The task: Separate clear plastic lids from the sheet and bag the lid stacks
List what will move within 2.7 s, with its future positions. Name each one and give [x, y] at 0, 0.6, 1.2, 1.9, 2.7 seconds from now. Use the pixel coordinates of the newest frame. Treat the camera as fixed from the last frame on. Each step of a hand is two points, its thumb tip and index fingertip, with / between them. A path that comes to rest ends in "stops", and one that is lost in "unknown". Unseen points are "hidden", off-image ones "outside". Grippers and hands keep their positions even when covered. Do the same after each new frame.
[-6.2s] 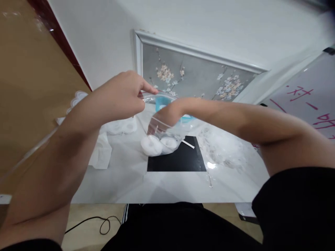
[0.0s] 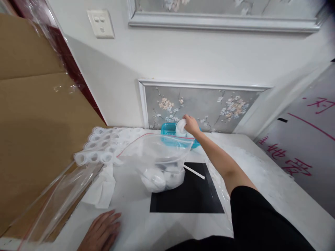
clear zip bag: [160, 162] [160, 162] [160, 162] [160, 162] [167, 167]
tall stack of clear plastic lids: [181, 128] [237, 164] [259, 208] [240, 213] [251, 191]
left hand: [113, 233]/[124, 227] [212, 236]/[221, 207] [234, 223]/[250, 215] [193, 179]/[192, 176] [142, 177]/[146, 161]
right hand: [187, 125]/[183, 120] [232, 142]/[228, 137] [235, 175]/[225, 172] [215, 186]/[215, 184] [237, 161]/[239, 162]

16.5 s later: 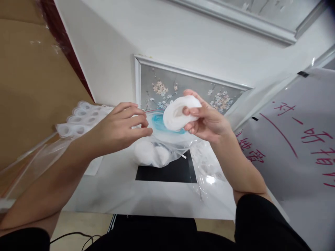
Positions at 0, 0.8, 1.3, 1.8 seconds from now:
clear zip bag: [163, 141] [152, 156] [157, 150] [152, 148]
stack of clear plastic lids: [181, 114] [168, 148] [175, 139] [158, 148]
left hand: [142, 129]/[147, 135] [157, 143]/[136, 149] [154, 123]/[160, 128] [152, 120]/[171, 120]
right hand: [194, 106]/[187, 94] [182, 154]/[164, 162] [185, 151]/[166, 152] [165, 152]/[150, 152]

